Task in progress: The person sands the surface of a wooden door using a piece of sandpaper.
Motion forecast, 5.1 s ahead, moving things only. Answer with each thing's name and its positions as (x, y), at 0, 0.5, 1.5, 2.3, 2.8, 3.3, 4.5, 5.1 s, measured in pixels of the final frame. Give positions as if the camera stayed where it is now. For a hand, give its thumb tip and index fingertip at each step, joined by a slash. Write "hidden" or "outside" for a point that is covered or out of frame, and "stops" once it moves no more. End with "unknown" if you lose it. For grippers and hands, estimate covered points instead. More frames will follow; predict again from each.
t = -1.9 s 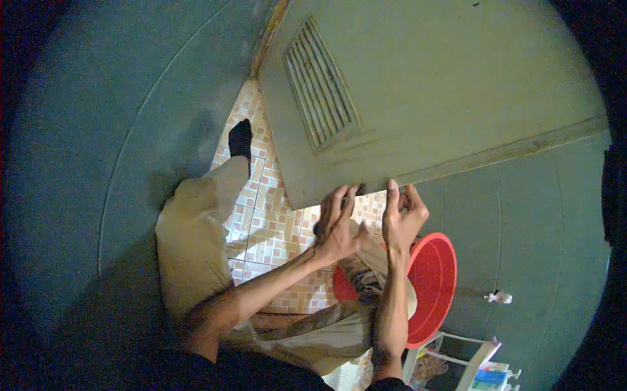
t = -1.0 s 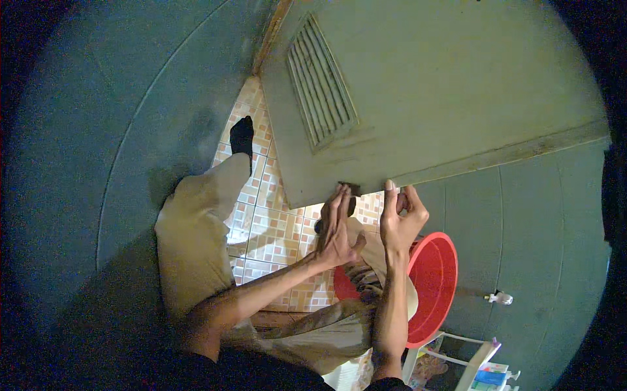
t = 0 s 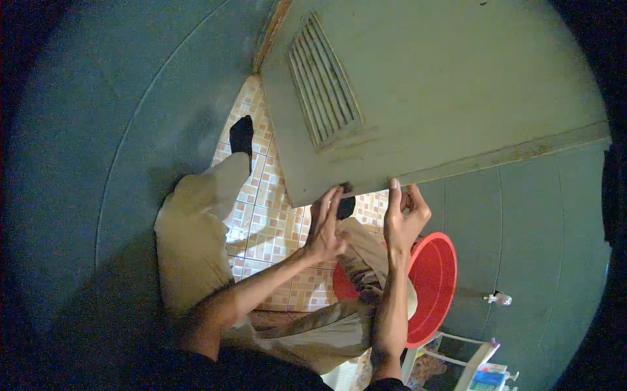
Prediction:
small dark piece of sandpaper: (344, 188) (378, 182) (333, 185) (344, 185) (305, 184) (362, 156) (387, 166) (379, 168)
left hand: (347, 231)/(339, 188) (384, 232)/(372, 181) (348, 232)/(331, 188) (355, 231)/(345, 187) (321, 216)/(302, 186) (363, 201)/(357, 159) (380, 210)/(378, 167) (379, 213)/(372, 167)
right hand: (393, 181)/(396, 184) (397, 181)/(397, 192) (412, 188)/(399, 203) (410, 187)/(396, 198) (408, 187)/(395, 200) (419, 185)/(391, 188) (415, 186)/(400, 172) (413, 186)/(403, 174)

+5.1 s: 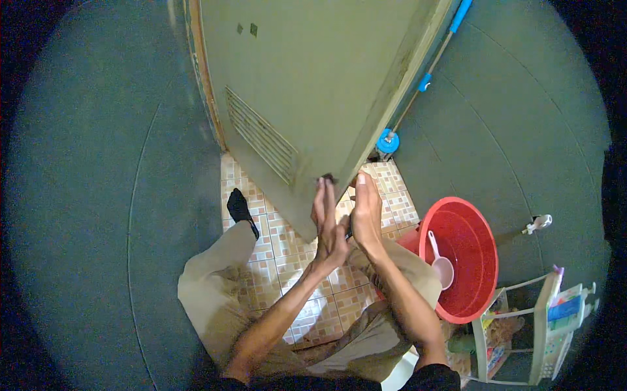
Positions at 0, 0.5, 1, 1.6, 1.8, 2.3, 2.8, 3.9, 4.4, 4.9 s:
small dark piece of sandpaper: (327, 180) (314, 192) (307, 209) (303, 192) (327, 176) (306, 176) (298, 185) (288, 200) (285, 198) (296, 185)
left hand: (346, 218)/(324, 181) (331, 215)/(313, 194) (320, 217)/(311, 207) (318, 210)/(303, 195) (345, 218)/(323, 179) (324, 205)/(304, 179) (313, 203)/(298, 187) (303, 208)/(291, 194) (298, 207)/(288, 196) (312, 209)/(298, 189)
right hand: (362, 177)/(356, 171) (363, 178)/(355, 170) (363, 177)/(352, 170) (359, 179)/(351, 172) (358, 180)/(349, 172) (362, 177)/(350, 172) (359, 177)/(349, 172) (353, 181)/(344, 173) stops

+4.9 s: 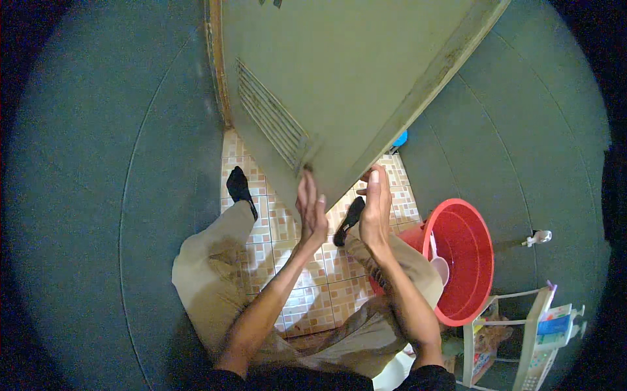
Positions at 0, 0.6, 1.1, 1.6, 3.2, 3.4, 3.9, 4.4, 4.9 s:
small dark piece of sandpaper: (307, 168) (300, 172) (327, 161) (297, 174) (303, 177) (300, 178) (302, 171) (303, 172) (292, 192)
olive green door with vent: (348, 53) (346, 50) (348, 54) (345, 62) (338, 73) (334, 69) (343, 57) (353, 44) (353, 44)
left hand: (321, 195)/(308, 172) (315, 195)/(303, 174) (339, 196)/(325, 163) (320, 176)/(297, 176) (309, 184)/(297, 176) (303, 185)/(295, 177) (297, 167)/(296, 166) (304, 166)/(300, 170) (293, 189)/(289, 190)
right hand: (376, 174)/(364, 165) (376, 172)/(361, 164) (377, 173)/(363, 166) (376, 172)/(363, 168) (367, 176)/(356, 172) (361, 173)/(354, 174) (366, 163)/(366, 162) (374, 162)/(392, 140) (298, 208)/(294, 202)

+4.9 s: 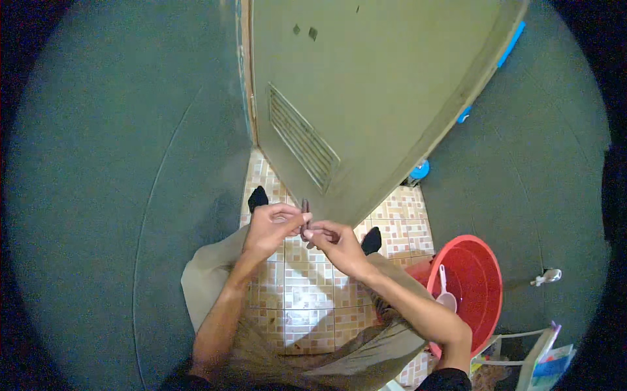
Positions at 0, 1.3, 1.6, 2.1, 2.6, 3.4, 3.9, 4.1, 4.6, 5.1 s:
small dark piece of sandpaper: (305, 217) (312, 217) (309, 217) (347, 188) (337, 190) (328, 187) (333, 192) (336, 195) (356, 193) (324, 199)
olive green door with vent: (370, 78) (370, 78) (370, 78) (377, 76) (371, 72) (364, 72) (380, 63) (385, 58) (386, 54) (379, 56)
left hand: (305, 214)/(303, 215) (311, 219)/(305, 205) (313, 221)/(314, 212) (347, 201)/(341, 185) (355, 195)/(336, 186) (339, 206)/(328, 187) unknown
right hand: (308, 233)/(306, 227) (316, 231)/(318, 225) (317, 236)/(318, 229) (423, 164)/(414, 153) (410, 178)/(402, 159) (367, 177)/(370, 170) (392, 189)/(376, 173) (420, 182)/(382, 173) (416, 180)/(389, 170) (411, 185)/(384, 175)

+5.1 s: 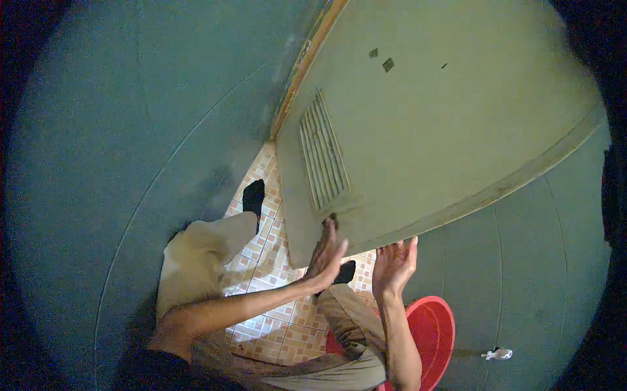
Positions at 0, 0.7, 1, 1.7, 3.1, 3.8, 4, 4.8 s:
small dark piece of sandpaper: (331, 221) (335, 223) (360, 228) (359, 224) (364, 227) (342, 215) (344, 214) (323, 218)
olive green door with vent: (443, 119) (447, 120) (445, 119) (444, 114) (440, 117) (429, 133) stops
left hand: (347, 241)/(329, 221) (345, 245)/(331, 223) (363, 268)/(356, 225) (369, 270)/(358, 223) (365, 272)/(362, 227) (360, 239)/(343, 213) (356, 235)/(339, 211) (339, 231)/(326, 215)
right hand: (418, 239)/(397, 221) (420, 238)/(400, 220) (421, 238)/(401, 220) (419, 237)/(400, 219) (417, 237)/(396, 221) (420, 237)/(405, 219) (415, 240)/(404, 220) (400, 243)/(388, 223)

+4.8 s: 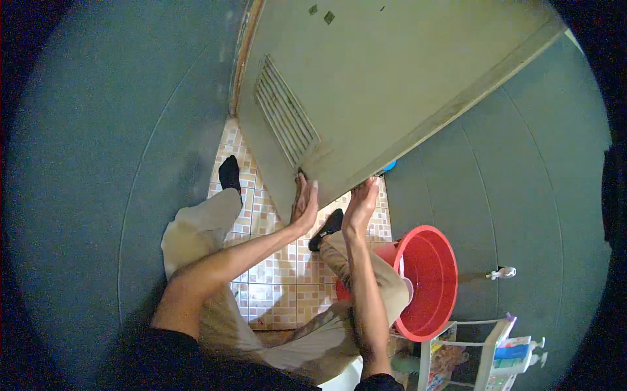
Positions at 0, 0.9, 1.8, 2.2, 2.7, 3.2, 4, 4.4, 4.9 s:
small dark piece of sandpaper: (301, 175) (319, 175) (318, 173) (323, 168) (326, 170) (318, 171) (314, 174) (337, 170) (326, 174)
olive green door with vent: (387, 72) (408, 63) (402, 66) (407, 62) stops
left hand: (318, 183)/(302, 171) (340, 187)/(317, 175) (338, 185)/(316, 172) (335, 173)/(319, 167) (342, 183)/(323, 167) (334, 177)/(317, 169) (336, 184)/(314, 169) (349, 201)/(336, 169) (345, 195)/(324, 171)
right hand: (378, 180)/(363, 164) (390, 181)/(370, 167) (389, 179)/(370, 163) (394, 177)/(376, 166) (391, 179)/(373, 167) (390, 180)/(375, 169) (388, 181)/(371, 171) stops

